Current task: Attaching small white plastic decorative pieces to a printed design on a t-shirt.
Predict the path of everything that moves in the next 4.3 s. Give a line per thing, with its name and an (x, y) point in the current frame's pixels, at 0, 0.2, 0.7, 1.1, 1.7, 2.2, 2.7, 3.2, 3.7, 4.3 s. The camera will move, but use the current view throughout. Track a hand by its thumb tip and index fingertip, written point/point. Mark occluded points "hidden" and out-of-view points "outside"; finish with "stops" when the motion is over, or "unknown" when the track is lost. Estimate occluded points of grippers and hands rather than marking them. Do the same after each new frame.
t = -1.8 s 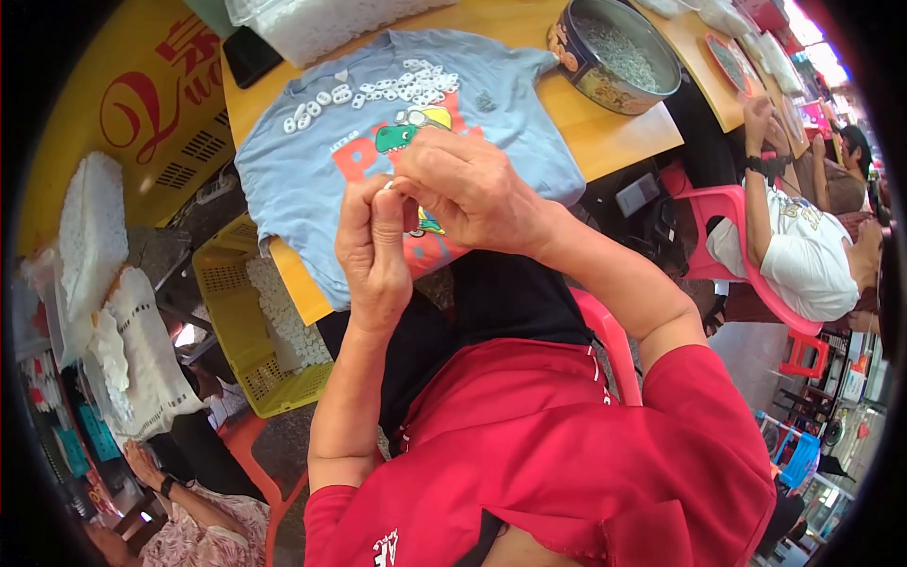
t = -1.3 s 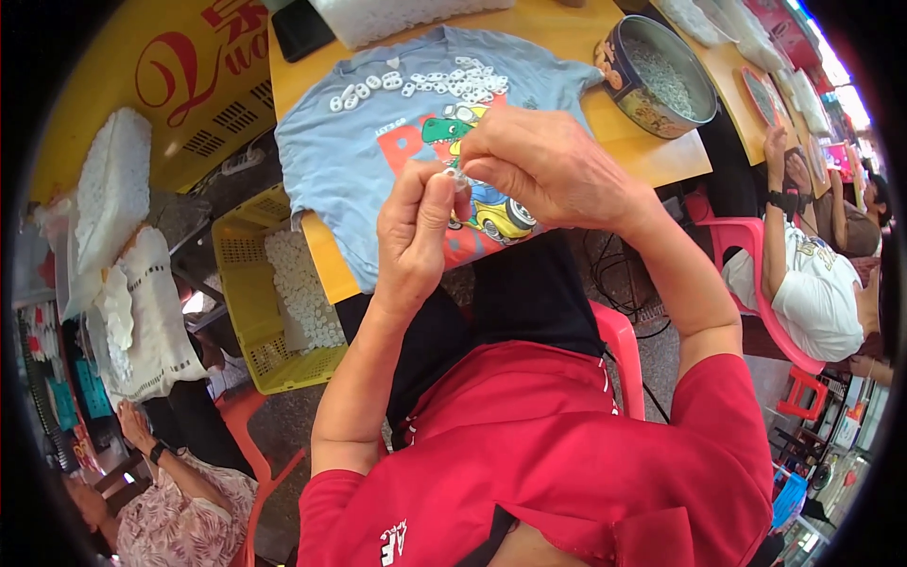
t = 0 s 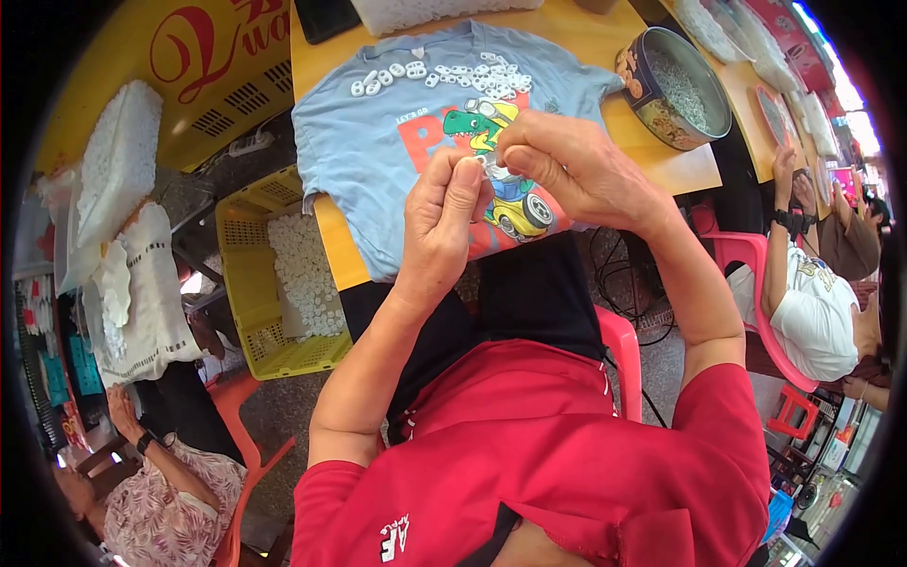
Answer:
small white plastic insert: (480, 162) (481, 162) (493, 175) (495, 174) (491, 165) (493, 165) (486, 167) (420, 141) (430, 143) (438, 141)
left hand: (470, 164)/(488, 179) (468, 165)/(486, 179) (484, 180)/(494, 195) (490, 180)/(493, 189) (479, 165)/(489, 181) (479, 170)/(491, 187) (480, 171)/(488, 180) (413, 143)/(430, 159) (421, 143)/(440, 163) (429, 142)/(447, 162)
right hand: (511, 159)/(515, 154) (511, 178)/(517, 164) (519, 187)/(523, 176) (513, 192)/(530, 182) (511, 166)/(520, 172) (513, 179)/(525, 168) (501, 185)/(513, 175) (452, 93)/(456, 91) (443, 76)/(448, 66) (428, 67)/(434, 58)

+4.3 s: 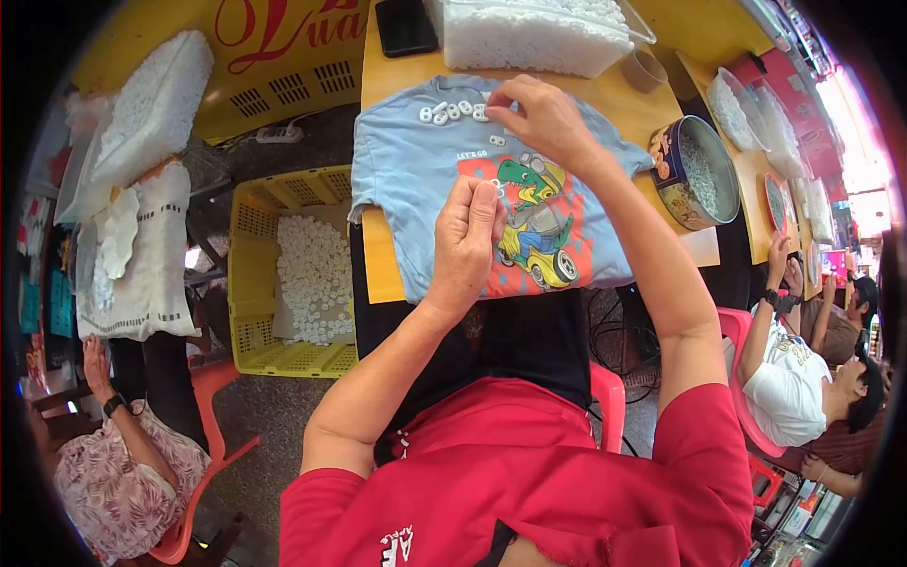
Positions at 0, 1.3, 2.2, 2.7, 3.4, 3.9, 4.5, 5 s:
small white plastic insert: (496, 186) (493, 182) (504, 188) (508, 191) (507, 191) (507, 191) (503, 188) (505, 205)
white oval plastic shell: (483, 112) (515, 200) (528, 185) (527, 184) (524, 185) (513, 185) (506, 185) (508, 201)
left hand: (489, 185)/(499, 206) (484, 184)/(496, 200) (494, 190)/(509, 209) (501, 193)/(507, 214) (503, 195)/(505, 215) (501, 195)/(510, 214) (496, 195)/(506, 207) (496, 197)/(531, 147)
right hand: (493, 113)/(498, 105) (523, 198)/(502, 174) (544, 184)/(529, 165) (542, 184)/(526, 164) (536, 189)/(522, 171) (528, 194)/(516, 171) (517, 199)/(507, 175) (527, 206)/(510, 188)

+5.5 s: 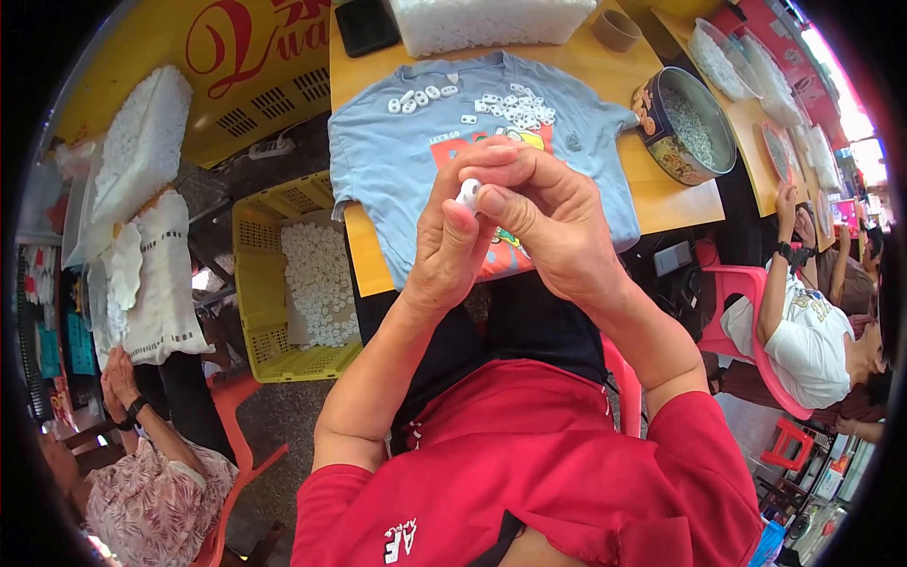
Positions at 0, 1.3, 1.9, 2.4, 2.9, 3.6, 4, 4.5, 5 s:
small white plastic insert: (468, 196) (468, 155) hidden hidden hidden hidden hidden hidden hidden
white oval plastic shell: (469, 191) (468, 153) hidden hidden hidden hidden hidden hidden hidden
small white two-hole plastic insert: (468, 119) (468, 119) (468, 119) (468, 119) (484, 107) (493, 170) (505, 178) stops
left hand: (444, 205)/(502, 142) (412, 157)/(459, 107) (445, 157)/(474, 152) (507, 185)/(524, 201) (479, 167)/(499, 169) (488, 182)/(485, 171) (498, 186)/(498, 178) stops
right hand: (484, 196)/(472, 179) (474, 162)/(461, 142) (482, 93)/(476, 82) (479, 115)/(479, 110) (492, 116)/(487, 113) (512, 170)/(499, 167) (518, 187)/(511, 178) (585, 149)/(587, 141) (588, 154)/(594, 150)

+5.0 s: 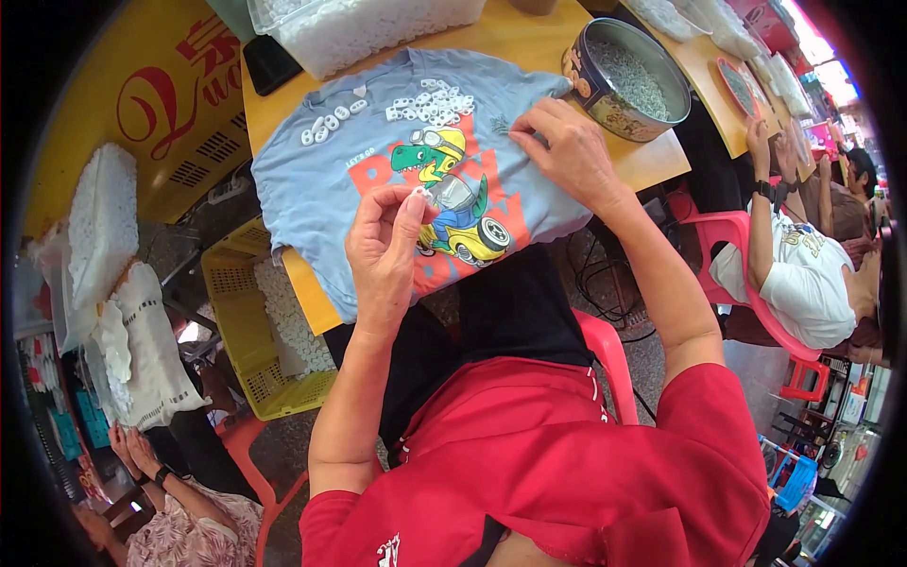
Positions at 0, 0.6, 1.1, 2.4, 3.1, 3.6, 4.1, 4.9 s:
tiny metal spring: hidden hidden hidden hidden (520, 121) (435, 186) (428, 186) (422, 183)
right hand: (520, 134)/(526, 128) (517, 136)/(522, 128) (515, 136)/(521, 129) (505, 140)/(505, 132) (524, 127)/(519, 125) (447, 186)/(438, 181) (435, 182)/(428, 176) (431, 176)/(424, 166)

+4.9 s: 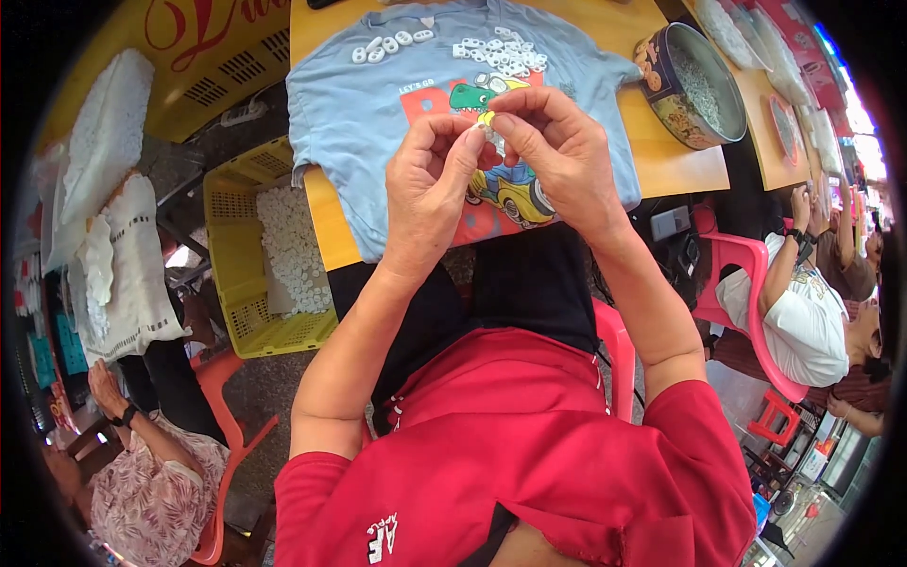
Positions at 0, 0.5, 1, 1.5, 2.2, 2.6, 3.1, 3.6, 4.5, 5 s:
small white two-hole plastic insert: (479, 128) (478, 124) (470, 123) (472, 123) (468, 125) (459, 125) (463, 118) (478, 132) (463, 125) (470, 131)
tiny metal spring: (489, 125) (487, 117) (478, 116) (479, 118) (472, 119) (463, 118) (475, 118) hidden hidden hidden
left hand: (478, 134)/(477, 129) (478, 133)/(474, 126) (469, 131)/(465, 127) (471, 132)/(466, 129) (469, 132)/(465, 128) (461, 131)/(460, 130) (465, 130)/(462, 124) (482, 144)/(482, 149) (461, 129)/(471, 146) (467, 137)/(473, 154)
right hand: (502, 120)/(494, 107) (494, 121)/(489, 107) (489, 116)/(485, 101) (491, 113)/(486, 98) (483, 120)/(481, 102) (474, 125)/(471, 103) (496, 109)/(484, 101) (497, 131)/(503, 122) (500, 110)/(507, 104) (499, 138)/(511, 125)

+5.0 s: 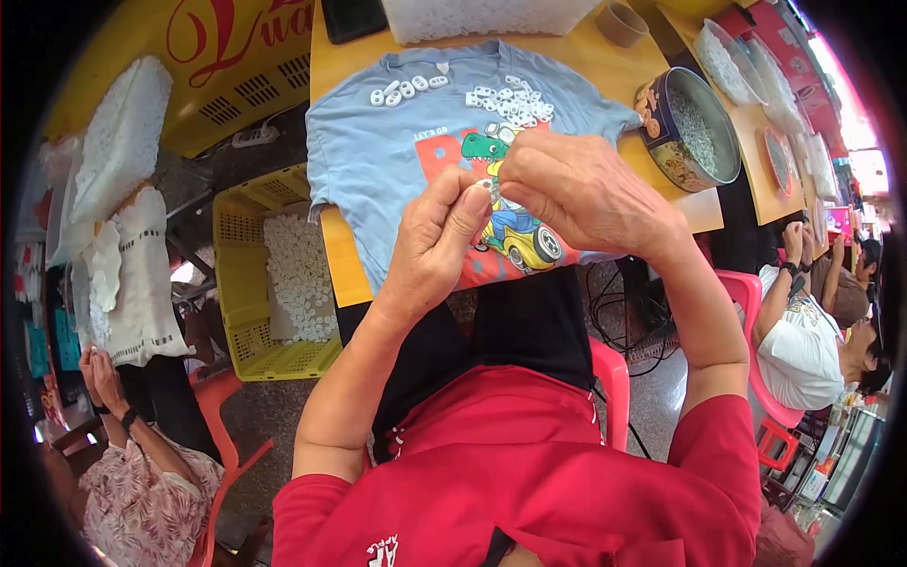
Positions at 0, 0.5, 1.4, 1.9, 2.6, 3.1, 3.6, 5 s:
small white two-hole plastic insert: (485, 184) (490, 190) (489, 187) (468, 173) (461, 167) (454, 164) stops
white oval two-hole plastic shell: (438, 81) (438, 81) (438, 81) (438, 81) (438, 83) (475, 107) (472, 151) (462, 157)
left hand: (482, 190)/(486, 206) (490, 198)/(496, 201) (488, 195)/(493, 210) (470, 181)/(481, 194) (461, 174)/(471, 186) (451, 167)/(465, 188) (452, 170)/(467, 185) (456, 171)/(470, 181)
right hand: (512, 193)/(524, 180) (504, 199)/(515, 189) (507, 199)/(521, 189) (488, 174)/(494, 176) (445, 81)/(446, 69) (493, 104)/(484, 101) (501, 140)/(480, 143) (484, 171)/(476, 143)

